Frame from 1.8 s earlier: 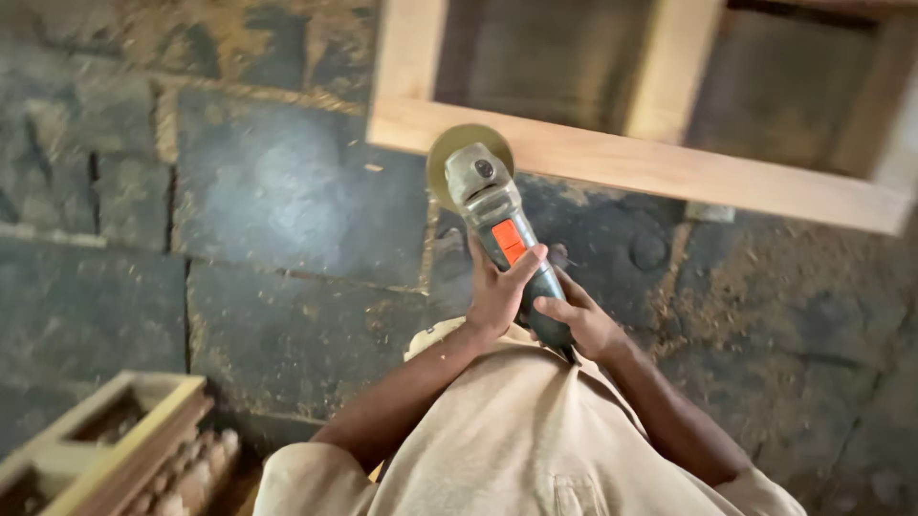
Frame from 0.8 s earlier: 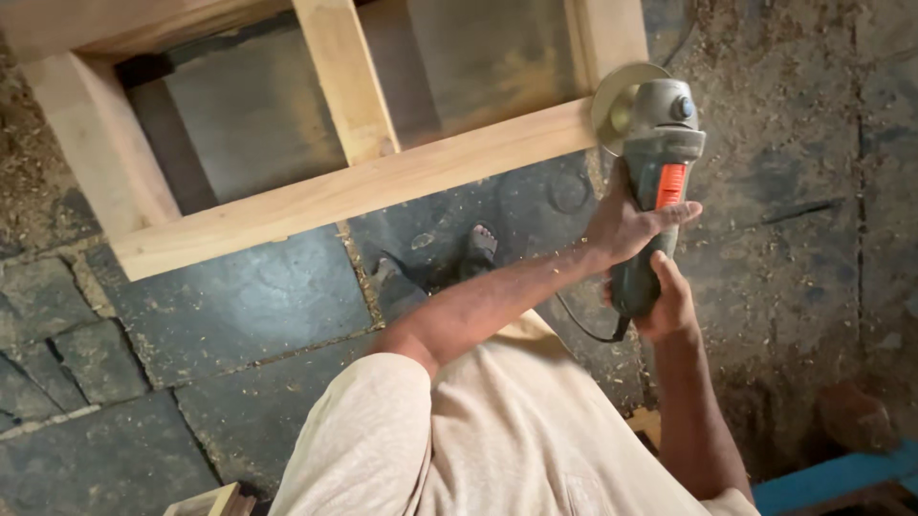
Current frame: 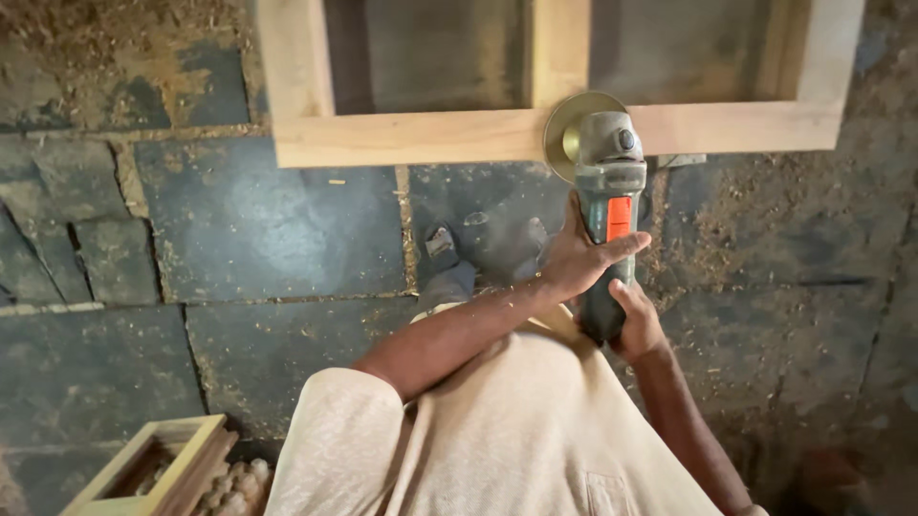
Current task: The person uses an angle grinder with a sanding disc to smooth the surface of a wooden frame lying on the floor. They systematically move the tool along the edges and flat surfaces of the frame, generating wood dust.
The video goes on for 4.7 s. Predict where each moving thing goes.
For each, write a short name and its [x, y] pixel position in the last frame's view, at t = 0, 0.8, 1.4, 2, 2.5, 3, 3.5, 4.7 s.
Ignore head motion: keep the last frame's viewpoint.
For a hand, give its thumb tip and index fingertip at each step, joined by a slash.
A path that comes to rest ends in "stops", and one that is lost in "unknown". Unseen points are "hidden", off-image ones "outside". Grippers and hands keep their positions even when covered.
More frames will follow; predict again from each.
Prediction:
angle grinder with sanding disc: [610, 208] [492, 194] [370, 191] [531, 214] [757, 242] [750, 170] [640, 169] [326, 189]
left hand: [643, 238]/[598, 190] [513, 219]/[483, 181] [389, 201]/[366, 180] [567, 236]/[531, 199] [808, 278]/[751, 215] [796, 205]/[737, 159] [673, 197]/[632, 153] [316, 193]/[301, 178]
right hand: [618, 282]/[594, 273] [527, 263]/[512, 263] [416, 252]/[420, 218] [563, 289]/[556, 254] [754, 317]/[720, 296] [744, 250]/[704, 247] [647, 246]/[612, 248] [395, 233]/[403, 228]

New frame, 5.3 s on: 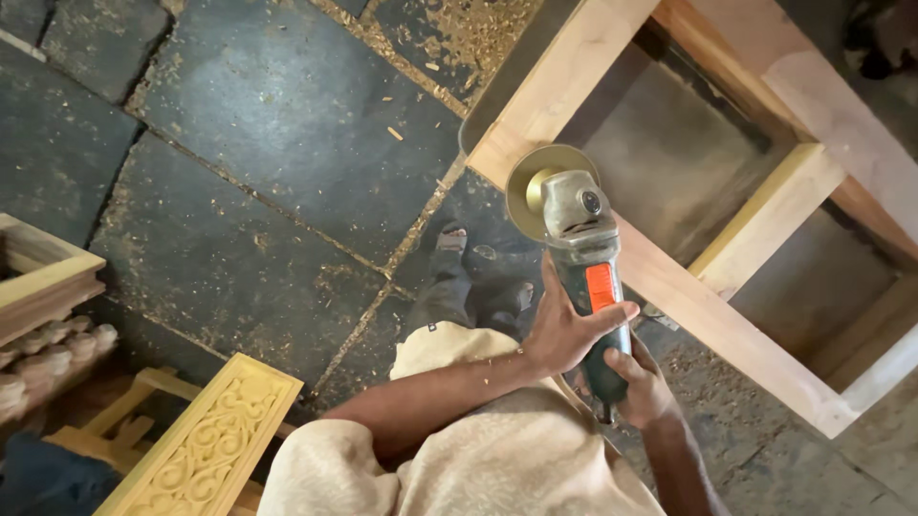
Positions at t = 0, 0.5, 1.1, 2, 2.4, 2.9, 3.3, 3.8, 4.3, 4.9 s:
angle grinder with sanding disc: [588, 272] [601, 297] [638, 331] [758, 425] [773, 448] [819, 481] [785, 438] [704, 358] [652, 313] [534, 240]
left hand: [631, 310]/[571, 243] [650, 333]/[598, 266] [693, 376]/[640, 304] [833, 486]/[787, 407] [837, 507]/[794, 438] outside/[824, 455] [820, 489]/[791, 425] [739, 410]/[709, 338] [685, 362]/[662, 291] [576, 278]/[553, 234]
right hand: [611, 351]/[592, 330] [619, 374]/[600, 347] [647, 409]/[631, 368] [743, 494]/[710, 459] [755, 511]/[724, 475] outside/[757, 496] [750, 490]/[715, 463] [671, 416]/[631, 397] [627, 384]/[590, 371] [539, 322]/[537, 284]

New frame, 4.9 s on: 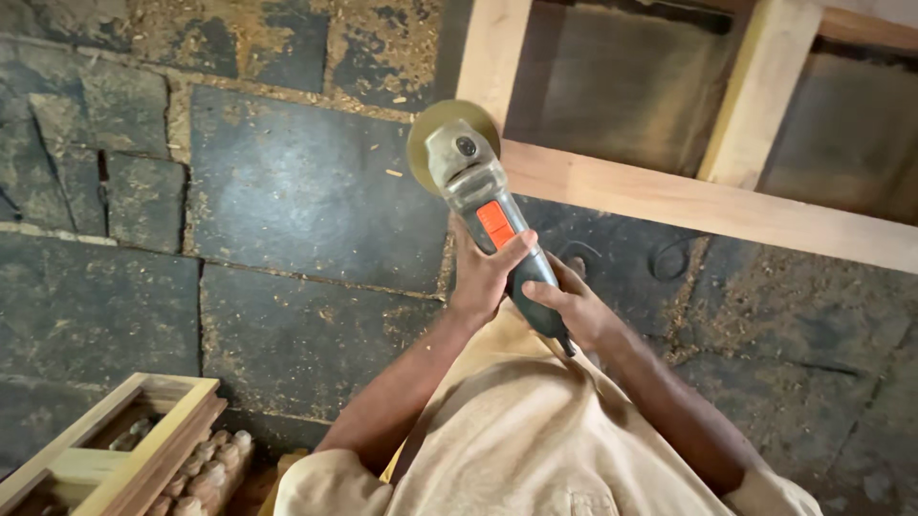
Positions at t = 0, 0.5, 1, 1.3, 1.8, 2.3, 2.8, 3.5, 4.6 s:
angle grinder with sanding disc: [489, 214] [578, 246] [684, 268] [738, 277] [813, 307] [861, 297] [663, 253] [486, 174] [543, 22]
left hand: [530, 235]/[500, 202] [628, 270]/[585, 231] [741, 300]/[693, 249] [798, 312]/[750, 263] [882, 352]/[825, 283] [912, 346]/[867, 281] [706, 298]/[670, 241] [528, 192]/[494, 158] [585, 41]/[532, 9]
right hand: [528, 288]/[523, 252] [612, 320]/[601, 283] [705, 342]/[676, 316] [751, 353]/[715, 332] [801, 379]/[760, 361] [823, 362]/[774, 343] [658, 326]/[635, 317] [526, 246]/[518, 237] [589, 116]/[568, 128]

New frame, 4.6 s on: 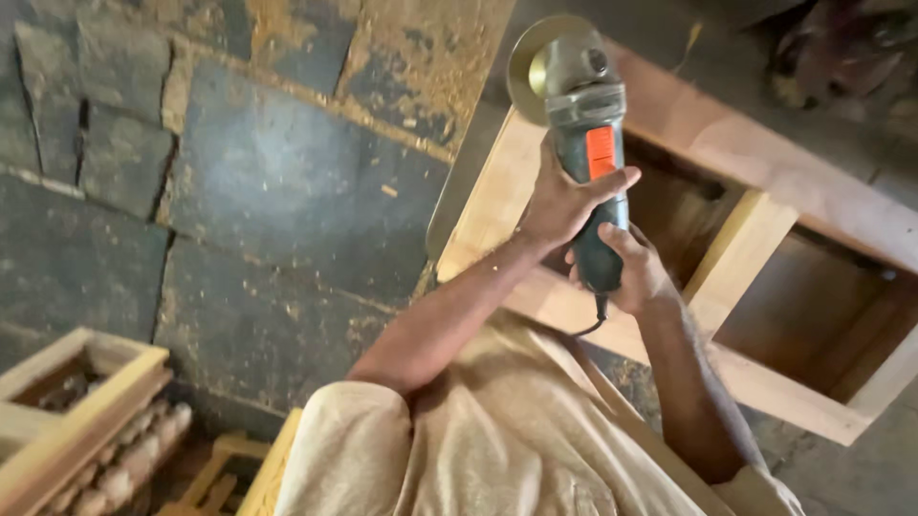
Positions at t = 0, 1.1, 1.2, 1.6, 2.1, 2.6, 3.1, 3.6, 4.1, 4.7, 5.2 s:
angle grinder with sanding disc: [590, 148] [550, 195] [561, 165] [607, 117] [750, 188] [784, 226] [591, 89] [541, 140] [465, 211] [569, 70] [648, 127]
left hand: [627, 177]/[584, 136] [592, 212]/[553, 180] [600, 182]/[561, 148] [647, 144]/[609, 104] [794, 227]/[757, 174] [820, 271]/[779, 202] [632, 117]/[596, 78] [575, 160]/[540, 121] [506, 226]/[475, 194] [609, 95]/[574, 59] [686, 162]/[650, 110]
right hand: [610, 228]/[586, 229] [582, 266]/[565, 254] [585, 237]/[571, 229] [616, 195]/[599, 193] [728, 264]/[696, 262] [751, 292]/[705, 285] [595, 177]/[575, 180] [558, 217]/[545, 209] [507, 281]/[503, 254] [585, 159]/[568, 168] [647, 210]/[620, 216]

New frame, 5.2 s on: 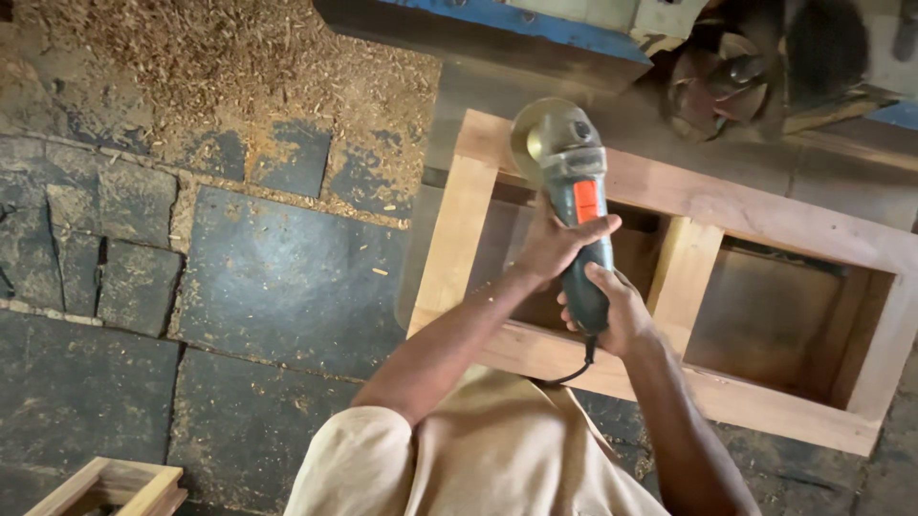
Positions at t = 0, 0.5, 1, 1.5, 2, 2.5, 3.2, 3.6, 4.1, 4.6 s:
angle grinder with sanding disc: [577, 198] [704, 233] [602, 180] [507, 194] [490, 217] [466, 257] [480, 244] [530, 142] [548, 195] [513, 239]
left hand: [610, 222]/[575, 185] [741, 267]/[702, 212] [636, 205]/[603, 165] [539, 206]/[512, 185] [518, 226]/[484, 206] [495, 260]/[454, 242] [512, 246]/[475, 227] [566, 143]/[540, 133] [585, 203]/[531, 180] [546, 243]/[493, 222]
right hand: [595, 264]/[576, 273] [699, 297]/[660, 299] [608, 246]/[580, 259] [535, 257]/[526, 260] [529, 272]/[518, 280] [513, 305]/[507, 307] [526, 296]/[525, 290] [571, 197]/[557, 214] [594, 251]/[572, 263] [559, 284]/[546, 292]

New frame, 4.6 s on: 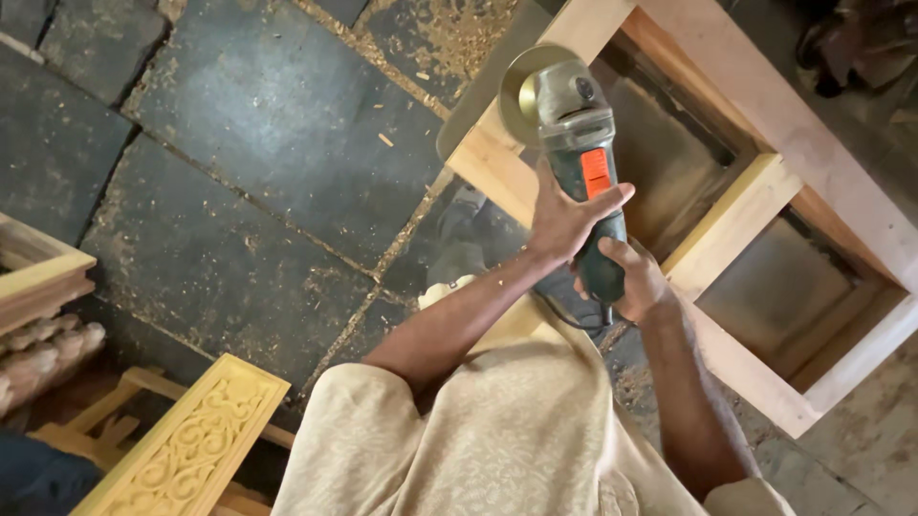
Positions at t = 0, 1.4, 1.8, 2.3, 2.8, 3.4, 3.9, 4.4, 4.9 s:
angle grinder with sanding disc: [585, 171] [588, 120] [649, 54] [700, 131] [807, 231] [711, 124] [594, 75] [568, 97] [531, 135]
left hand: [630, 189]/[574, 143] [633, 134]/[591, 99] [695, 71]/[647, 33] [748, 158]/[704, 103] [852, 277]/[819, 204] [747, 161]/[726, 106] [633, 90]/[604, 52] [610, 112]/[573, 78] [571, 148]/[535, 116]
right hand: [608, 237]/[582, 240] [607, 202]/[585, 195] [649, 148]/[614, 156] [683, 217]/[644, 218] [755, 301]/[711, 286] [675, 204]/[635, 197] [585, 160]/[562, 164] [572, 178]/[555, 181] [550, 210]/[531, 213]

